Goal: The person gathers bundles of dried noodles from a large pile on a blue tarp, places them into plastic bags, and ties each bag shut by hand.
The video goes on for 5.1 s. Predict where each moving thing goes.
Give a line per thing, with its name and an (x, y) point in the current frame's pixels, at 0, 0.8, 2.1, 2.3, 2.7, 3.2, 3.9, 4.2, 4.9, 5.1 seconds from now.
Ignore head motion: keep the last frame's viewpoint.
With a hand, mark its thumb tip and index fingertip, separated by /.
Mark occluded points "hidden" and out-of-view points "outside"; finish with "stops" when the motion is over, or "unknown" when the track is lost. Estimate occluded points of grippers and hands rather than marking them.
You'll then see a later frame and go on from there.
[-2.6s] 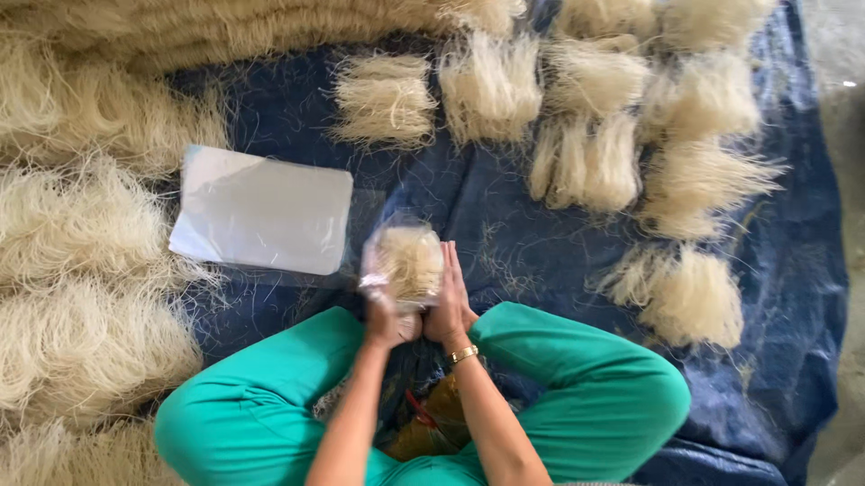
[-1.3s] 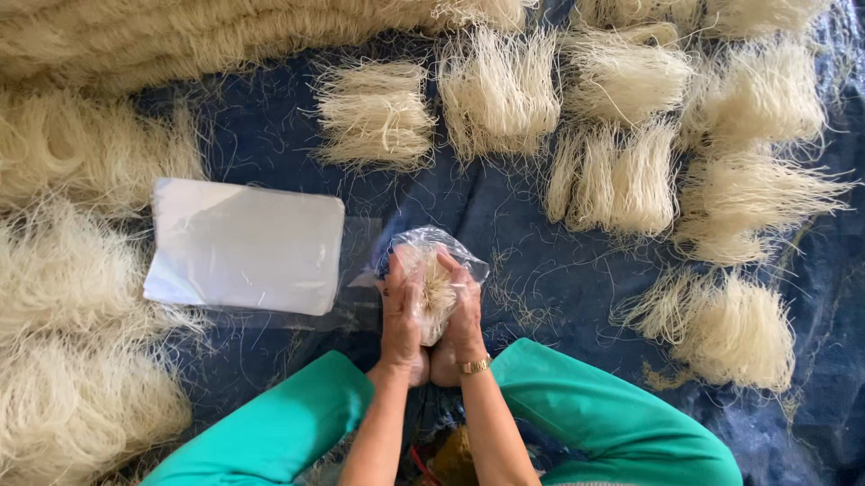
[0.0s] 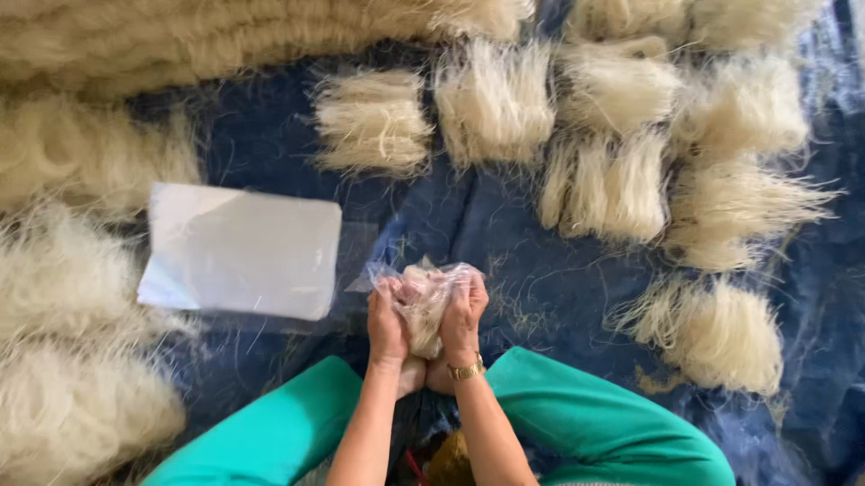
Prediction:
clear plastic bag filled with noodles: (424, 304) (423, 322) (432, 319) (432, 330) (432, 353) (442, 335) (433, 332) stops
left hand: (391, 283)/(410, 296) (378, 297)/(395, 301) (413, 294)/(441, 309) (423, 280)/(438, 302) (431, 288)/(422, 255) (446, 296)/(454, 288) (435, 305)/(454, 341) (446, 289)/(447, 310) (446, 321)/(445, 309) (432, 324)/(434, 304)
right hand: (461, 280)/(447, 288) (445, 294)/(441, 304) (460, 271)/(457, 281) (461, 276)/(458, 287) (429, 305)/(424, 284) (462, 299)/(462, 309) (449, 296)/(452, 296) (449, 315)/(444, 294) (433, 341)/(440, 346) (424, 340)/(434, 341)

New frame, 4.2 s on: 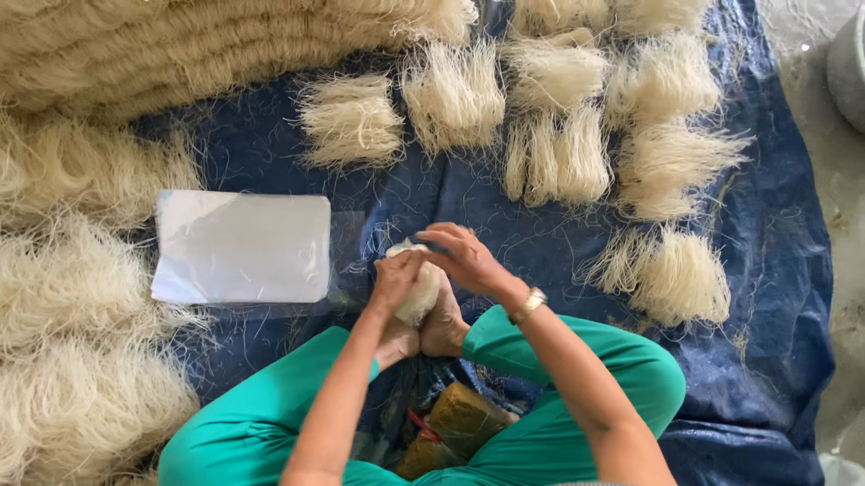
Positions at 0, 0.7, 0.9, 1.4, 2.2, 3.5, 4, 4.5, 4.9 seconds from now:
clear plastic bag filled with noodles: (415, 283) (413, 279) (412, 281) (404, 285) (415, 287) (417, 275) (403, 241) (409, 254) (408, 253)
left hand: (426, 249)/(429, 269) (428, 273)/(426, 265) (416, 278)/(417, 263) (397, 272)/(405, 260) (409, 252)/(418, 246) (410, 269)/(402, 265) (418, 276)/(410, 278) (400, 277)/(390, 290) (416, 267)/(408, 272)
right hand: (427, 262)/(422, 245) (417, 290)/(424, 294) (409, 288)/(418, 288) (405, 271)/(403, 255) (409, 265)/(406, 253) (408, 248)/(409, 253) (413, 238)/(414, 245) (420, 256)/(419, 259) (421, 264)/(422, 267)

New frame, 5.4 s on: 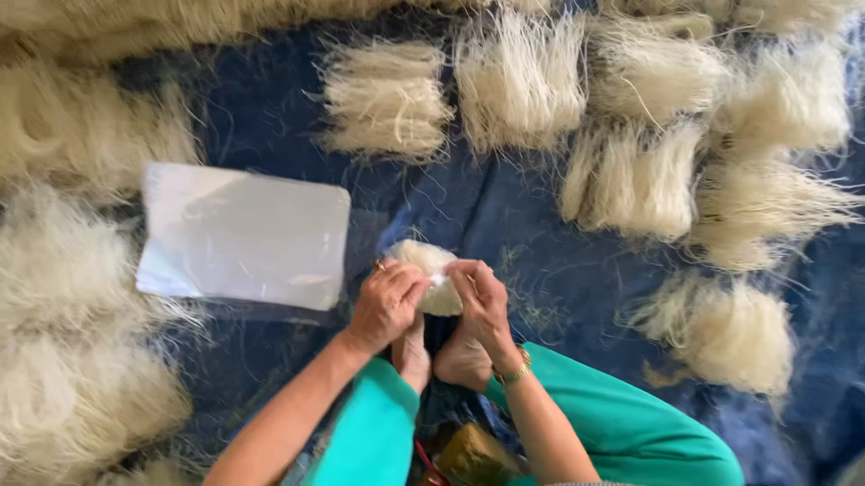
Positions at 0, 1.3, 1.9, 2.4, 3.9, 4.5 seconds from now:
clear plastic bag filled with noodles: (427, 274) (401, 271) (415, 281) (396, 276) (427, 275) (405, 276)
left hand: (433, 287)/(427, 289) (417, 298)/(413, 311) (422, 312)/(427, 317) (446, 296)/(426, 303) (440, 258)/(436, 260) (438, 282)/(443, 282)
right hand: (455, 280)/(450, 280) (438, 311)/(426, 328) (447, 302)/(439, 311) (436, 318)/(429, 292) (455, 275)/(448, 275) (446, 273)/(442, 278)

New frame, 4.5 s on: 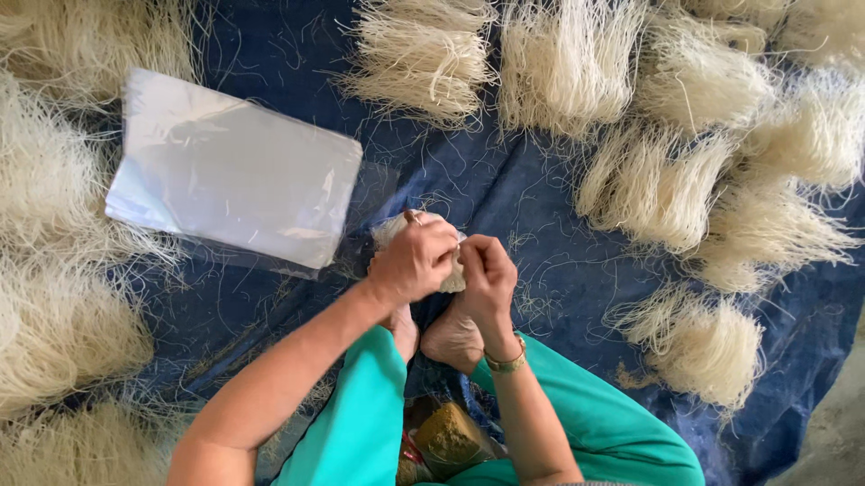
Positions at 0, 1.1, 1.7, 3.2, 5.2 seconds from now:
clear plastic bag filled with noodles: (422, 248) (419, 252) (422, 243) (429, 248) (373, 276)
left hand: (454, 260)/(459, 261) (443, 283)/(449, 267) (450, 280)/(432, 282) (431, 276)/(417, 297) (292, 244)/(353, 215)
right hand: (468, 253)/(463, 257) (452, 276)/(449, 280) (439, 268)/(435, 275) (446, 287)/(440, 279) (441, 269)/(417, 237)

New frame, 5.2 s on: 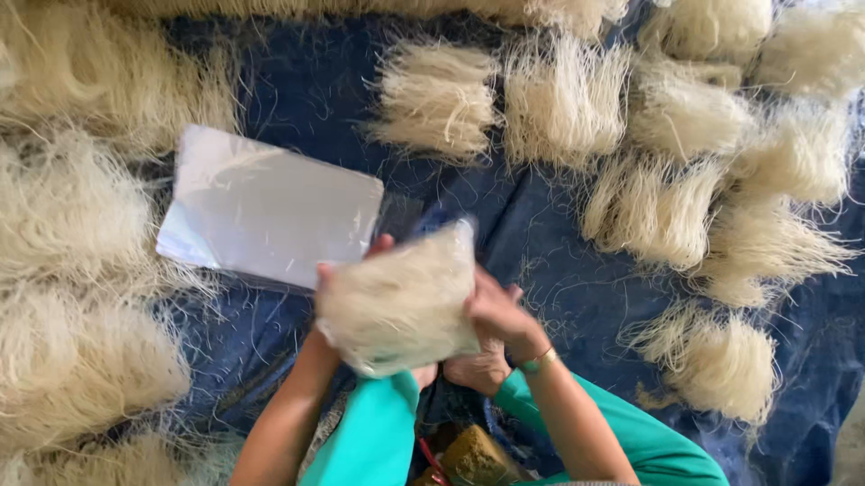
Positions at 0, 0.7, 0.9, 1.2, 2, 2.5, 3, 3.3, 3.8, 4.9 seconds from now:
clear plastic bag filled with noodles: (399, 300) outside hidden hidden hidden hidden hidden hidden hidden hidden
empty clear plastic bag: (322, 236) (322, 236) (322, 236) (322, 236) (354, 233) (346, 252) (322, 271) (327, 275) (318, 296) (306, 301)
bundle of dried noodles: (435, 101) (435, 101) (435, 101) (435, 101) (435, 101) (435, 101) (435, 101) (435, 101) (435, 101) (424, 189)
left hand: (326, 274)/(379, 246) (277, 255)/(309, 241) (318, 254)/(299, 237) (353, 259)/(316, 237) (334, 253)/(330, 255) (344, 297)/(308, 270) (346, 265)/(337, 265) (357, 265)/(361, 276) (357, 303)/(365, 260) (429, 190)/(417, 185)
right hand: (460, 290)/(437, 263) (686, 4)/outside outside (518, 291)/(515, 278) (406, 243)/(418, 250) (404, 274)/(404, 275) (401, 262)/(407, 267) (389, 275)/(403, 272) (392, 302)/(387, 279) (411, 154)/(413, 157)

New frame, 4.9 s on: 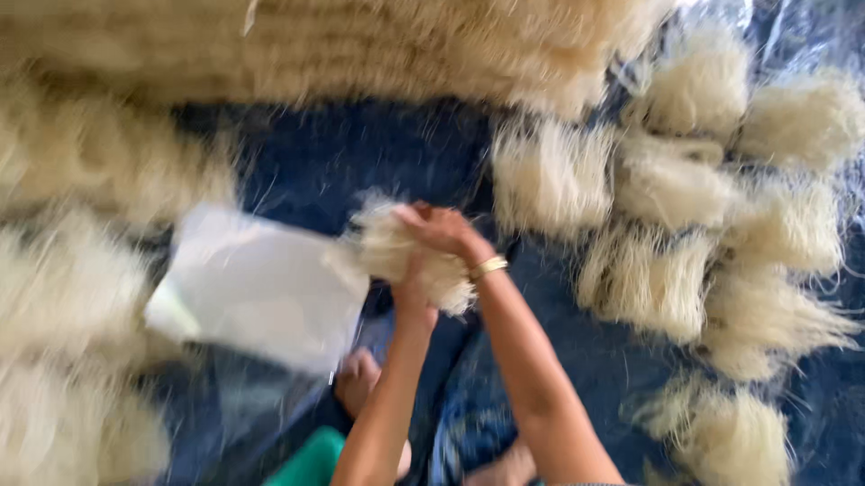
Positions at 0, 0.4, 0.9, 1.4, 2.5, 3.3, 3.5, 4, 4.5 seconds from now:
empty clear plastic bag: (281, 371) (281, 371) (281, 371) (281, 371) (295, 343) (289, 340) (293, 341) (310, 325) (299, 303)
bundle of dried noodles: (412, 254) (482, 375) (417, 389) (414, 364) (393, 374) (390, 373) (402, 358) (409, 357) (394, 353)
left hand: (418, 253)/(408, 245) (524, 391)/(484, 365) (443, 402)/(373, 360) (355, 377)/(321, 340) (345, 340)/(338, 343) (341, 324)/(372, 312) (347, 338)/(387, 322) (363, 351)/(369, 353) (317, 335)/(318, 338)
right hand: (398, 221)/(403, 221) (495, 384)/(499, 318) (419, 454)/(433, 348) (413, 427)/(434, 338) (386, 418)/(391, 358) (388, 414)/(367, 360) (388, 391)/(374, 344) (380, 370)/(367, 309) (376, 365)/(374, 299)

